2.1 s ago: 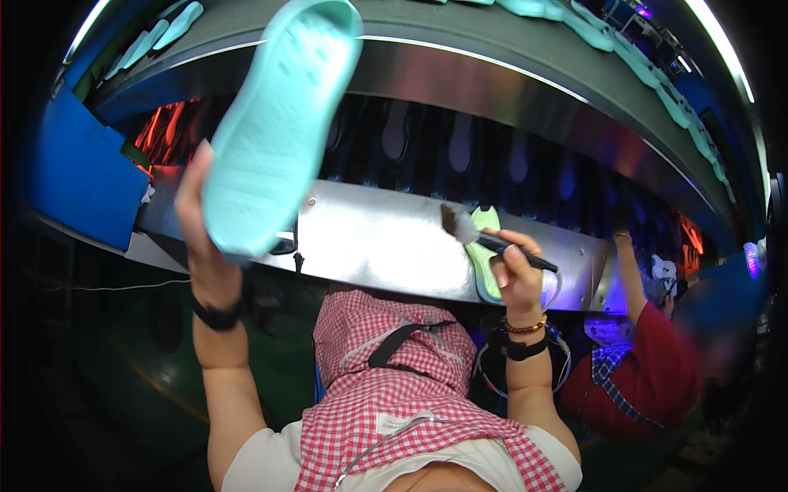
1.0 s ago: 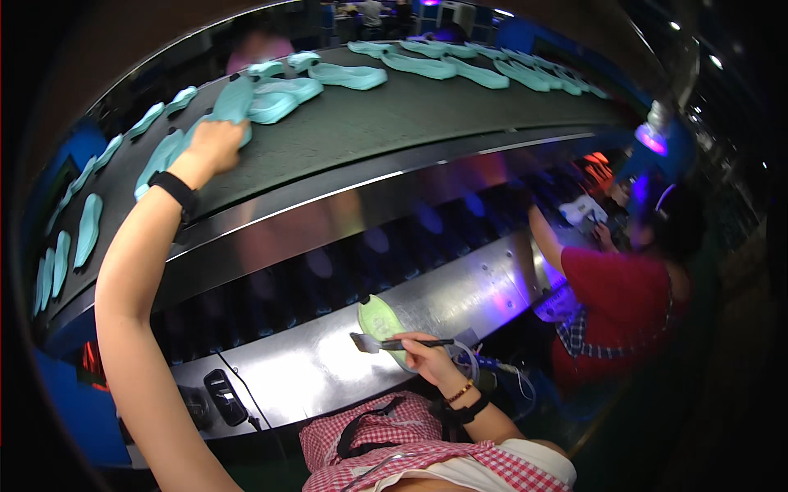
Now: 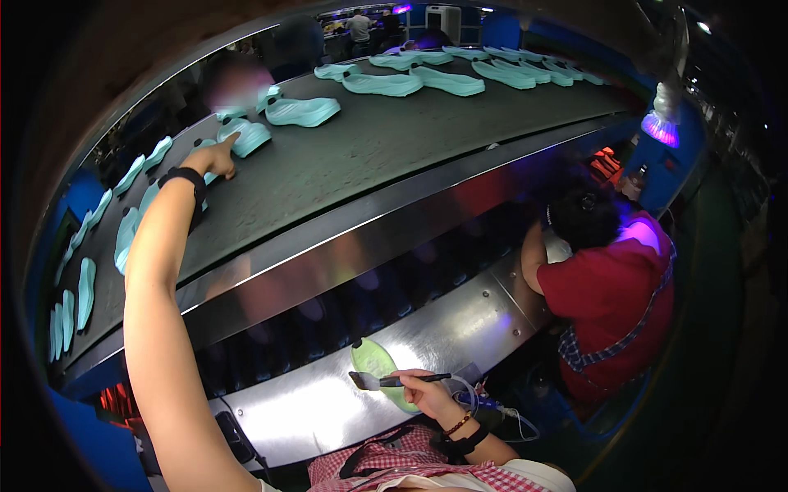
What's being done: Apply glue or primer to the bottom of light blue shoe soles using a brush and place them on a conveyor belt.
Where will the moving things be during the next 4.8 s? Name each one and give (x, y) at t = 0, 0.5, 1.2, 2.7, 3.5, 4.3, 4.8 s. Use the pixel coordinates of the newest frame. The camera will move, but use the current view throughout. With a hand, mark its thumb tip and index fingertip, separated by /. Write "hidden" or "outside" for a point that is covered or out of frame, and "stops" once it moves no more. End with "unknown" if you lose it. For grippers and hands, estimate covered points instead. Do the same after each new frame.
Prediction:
black-handled glue brush: (396, 381) (408, 377) (396, 387) (364, 398) (299, 424) (298, 446) (311, 445)
light blue shoe sole: (207, 160) (283, 118) (183, 196) (183, 196) hidden hidden hidden
light blue shoe sole: hidden hidden (129, 241) (300, 426) (306, 427) (290, 440) (250, 433)
left hand: (228, 179)/(238, 132) (289, 146)/(314, 123) (132, 276)/(129, 247) (263, 425)/(297, 408) (263, 426)/(290, 401) (244, 435)/(275, 413) (215, 447)/(238, 409)
right hand: (404, 379)/(394, 374) (415, 376)/(406, 372) (402, 384)/(391, 383) (367, 402)/(359, 391) (292, 431)/(285, 418) (298, 455)/(288, 442) (314, 453)/(299, 445)

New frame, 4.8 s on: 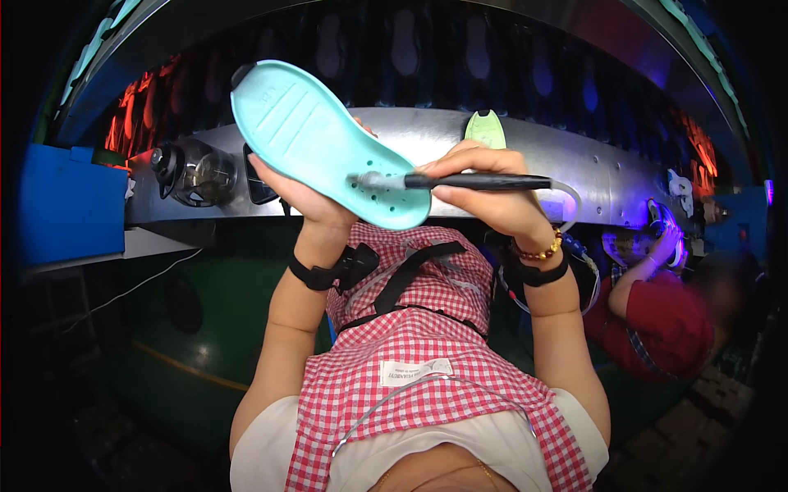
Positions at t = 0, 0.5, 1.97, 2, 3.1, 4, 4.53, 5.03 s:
black-handled glue brush: (446, 181) (445, 198) (488, 247) (476, 240) (436, 248) (432, 216) (445, 249) (464, 229)
light blue shoe sole: (325, 148) (315, 142) (347, 185) (347, 188) (305, 174) (339, 124) (408, 170) (383, 196)
left hand: (254, 159)/(331, 106) (234, 148)/(312, 92) (267, 164)/(328, 148) (263, 164)/(324, 141) (218, 174)/(278, 121) (273, 153)/(337, 118) (356, 156)/(394, 158) (348, 178)/(375, 181)
right hand: (438, 196)/(428, 175) (450, 205)/(437, 187) (475, 259)/(467, 240) (475, 257)/(467, 236) (437, 263)/(419, 246) (426, 233)/(407, 212) (438, 260)/(420, 252) (470, 233)/(448, 231)

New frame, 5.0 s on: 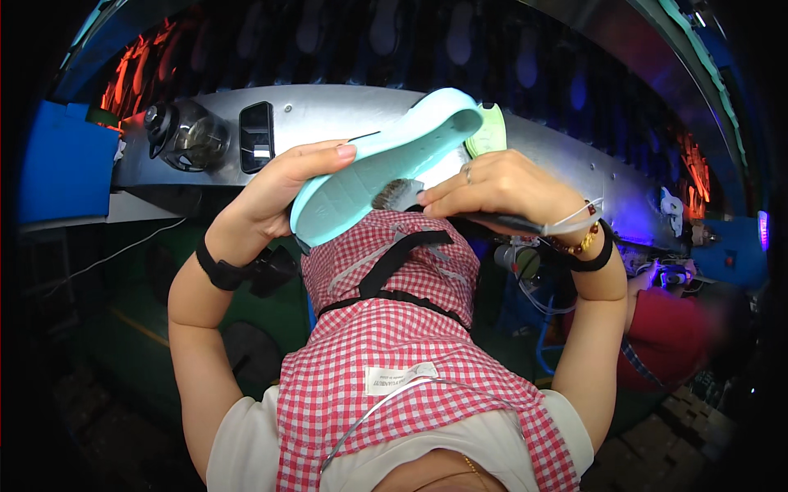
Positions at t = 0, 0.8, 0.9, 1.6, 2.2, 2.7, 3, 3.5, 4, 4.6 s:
black-handled glue brush: (465, 212) (432, 160) (433, 161) (387, 151) (485, 146) (496, 146) (500, 158) (507, 125) (433, 116) (432, 182)
light blue shoe sole: (384, 170) (394, 131) (393, 132) (356, 128) hidden hidden hidden hidden hidden hidden
light blue shoe sole: hidden hidden hidden hidden hidden hidden hidden (292, 24) (386, 155) (349, 136)
left hand: (351, 146)/(376, 155) (345, 134)/(380, 128) (345, 134)/(380, 127) (327, 130)/(359, 124) unknown
right hand: (471, 216)/(448, 212) (433, 168)/(421, 150) (433, 168)/(421, 150) (379, 164)/(384, 133) (514, 152)/(490, 128) (494, 153)/(495, 136) (498, 163)/(499, 148) (513, 132)/(511, 116) (427, 117)/(423, 104) (425, 196)/(413, 181)

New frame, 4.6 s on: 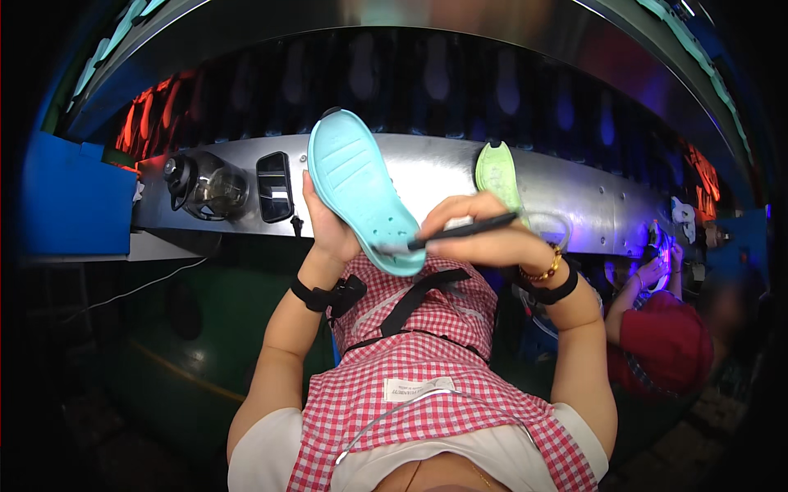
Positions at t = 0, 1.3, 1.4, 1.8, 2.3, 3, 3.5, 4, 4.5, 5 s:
black-handled glue brush: (443, 235) (442, 213) (430, 221) (454, 271) (461, 256) (443, 207) (436, 219) (453, 251) (440, 242) (445, 234)
light blue shoe sole: (362, 192) (324, 150) (346, 140) (419, 174) (404, 217) (372, 207) (357, 206) (310, 184) (344, 165) (353, 153)
left hand: (304, 173)/(365, 154) (254, 176)/(317, 125) (295, 181)/(367, 141) (350, 174)/(396, 173) (336, 192)/(381, 202) (313, 175)/(379, 156) (283, 187)/(360, 152) (223, 184)/(308, 130) (290, 187)/(350, 143) (291, 175)/(339, 141)
right hand: (437, 249)/(425, 234) (447, 222)/(433, 204) (434, 230)/(420, 212) (455, 289)/(434, 278) (466, 268)/(450, 259) (432, 217)/(425, 197) (423, 238)/(413, 216) (453, 275)/(438, 254) (431, 254)/(417, 233) (438, 250)/(426, 227)

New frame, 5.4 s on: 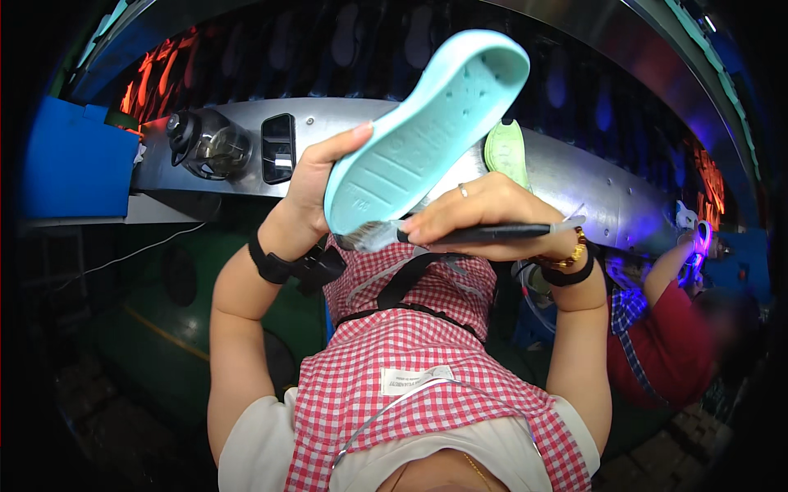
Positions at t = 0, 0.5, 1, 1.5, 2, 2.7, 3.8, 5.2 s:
black-handled glue brush: (443, 234) (470, 230) (475, 205) (488, 121) (503, 148) (523, 165) (433, 112) (450, 218)
light blue shoe sole: (421, 138) (416, 187) (390, 164) (406, 154) outside outside hidden hidden
light blue shoe sole: hidden hidden hidden hidden hidden outside (391, 169) (314, 135)
left hand: (363, 125)/(409, 132) (387, 159)/(413, 165) (354, 145)/(389, 145) (372, 148)/(401, 140) outside outside (336, 142)/(411, 134) (233, 153)/(308, 88)
right hand: (446, 253)/(428, 238) (478, 243)/(456, 235) (478, 223)/(456, 198) (480, 120)/(479, 102) (520, 154)/(508, 138) (520, 176)/(519, 152) (428, 111)/(421, 99) (448, 238)/(433, 217)

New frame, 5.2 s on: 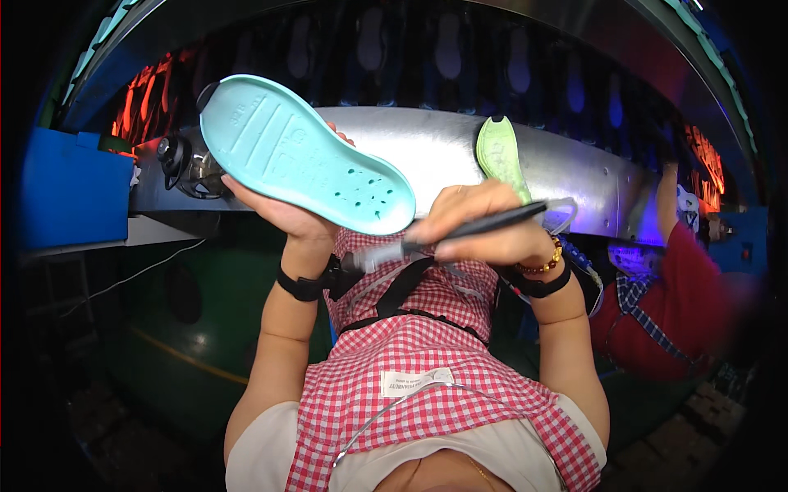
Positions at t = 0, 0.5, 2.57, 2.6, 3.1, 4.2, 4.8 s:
black-handled glue brush: (443, 235) (425, 195) (418, 230) (420, 248) (432, 211) (453, 246) (463, 221)
light blue shoe sole: (302, 156) (336, 118) (341, 185) (334, 184) (308, 159) (377, 135) (394, 198)
left hand: (224, 182)/(292, 109) (299, 166)/(347, 124) (253, 167)/(335, 123) (250, 167)/(333, 120) (220, 162)/(288, 109) (293, 137)/(354, 119) (359, 179)/(385, 182)
right hand: (443, 254)/(425, 236) (432, 196)/(416, 183) (413, 249)/(397, 230) (406, 263)/(389, 245) (443, 221)/(429, 199) (448, 269)/(433, 253) (471, 230)/(448, 219)

